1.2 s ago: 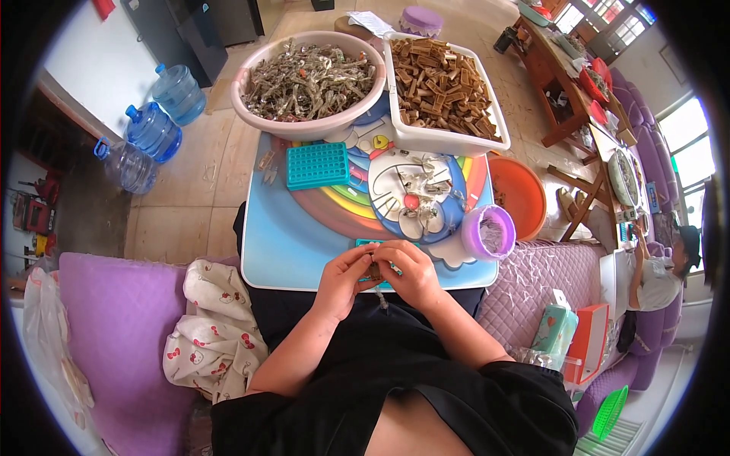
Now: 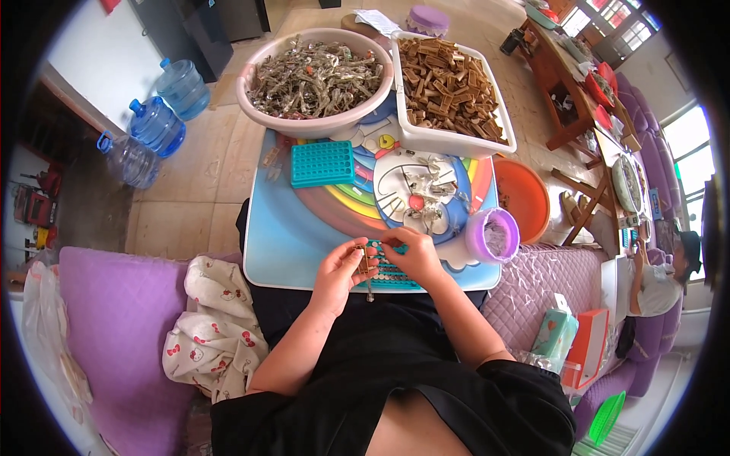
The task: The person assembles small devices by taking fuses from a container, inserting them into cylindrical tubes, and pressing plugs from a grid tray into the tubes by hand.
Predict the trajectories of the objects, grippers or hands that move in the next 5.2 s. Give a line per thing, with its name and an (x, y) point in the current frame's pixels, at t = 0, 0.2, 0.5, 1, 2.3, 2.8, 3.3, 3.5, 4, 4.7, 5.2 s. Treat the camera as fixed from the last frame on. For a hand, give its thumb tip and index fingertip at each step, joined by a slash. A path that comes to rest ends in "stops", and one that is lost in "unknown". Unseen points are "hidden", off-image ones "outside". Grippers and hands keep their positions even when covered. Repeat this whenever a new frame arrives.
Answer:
brown half-tube with metal fuse and wire: (365, 262) (370, 263) (366, 259) (380, 274) (351, 258) (345, 246) (363, 247) (365, 250) (370, 246) (370, 232) (366, 243)
brown half-tube cover: hidden hidden hidden hidden hidden hidden hidden (438, 114) (442, 106) (377, 231) (370, 242)
left hand: (358, 250)/(367, 241) (366, 256)/(372, 242) (372, 262)/(369, 241) (377, 281)/(383, 257) (343, 257)/(343, 240) (334, 243)/(338, 228) (350, 240)/(357, 225) (352, 242)/(360, 229) (356, 239)/(365, 227) (362, 236)/(363, 217) (378, 250)/(375, 227)
right hand: (386, 249)/(386, 241) (380, 256)/(381, 246) (378, 258)/(378, 250) (389, 272)/(381, 251) (395, 206)/(385, 200) (437, 118)/(441, 110) (442, 110)/(447, 109) (440, 115)/(447, 116) (446, 106)/(449, 101) (382, 245)/(381, 223) (378, 257)/(378, 234)

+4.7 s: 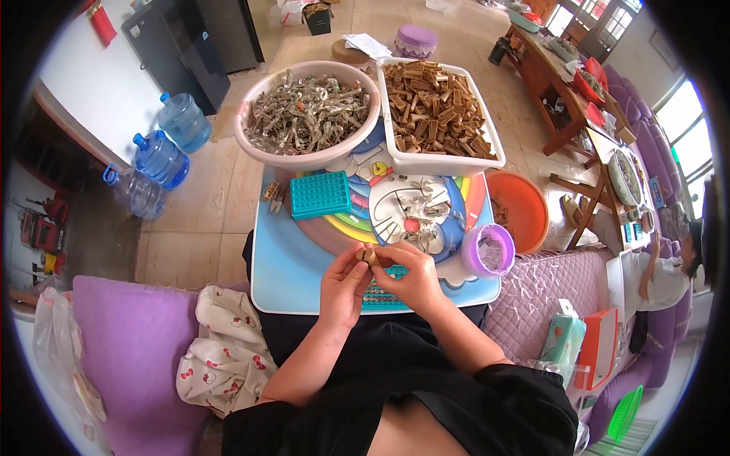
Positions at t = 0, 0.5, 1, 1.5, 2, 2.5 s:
brown half-tube with metal fuse and wire: (366, 258) (363, 269) (372, 279) (383, 286) (394, 298) (404, 295)
brown half-tube cover: (372, 256) (366, 267) (375, 278) (387, 284) (394, 295) (406, 293)
left hand: (359, 262)/(359, 244) (374, 274)/(371, 253) (383, 288)/(383, 268) (388, 290)/(388, 275) (396, 305)/(396, 284) (405, 305)/(407, 290)
right hand: (377, 269)/(376, 249) (374, 280)/(374, 259) (397, 287)/(399, 264) (384, 292)/(381, 268) (400, 308)/(400, 286) (405, 304)/(398, 282)

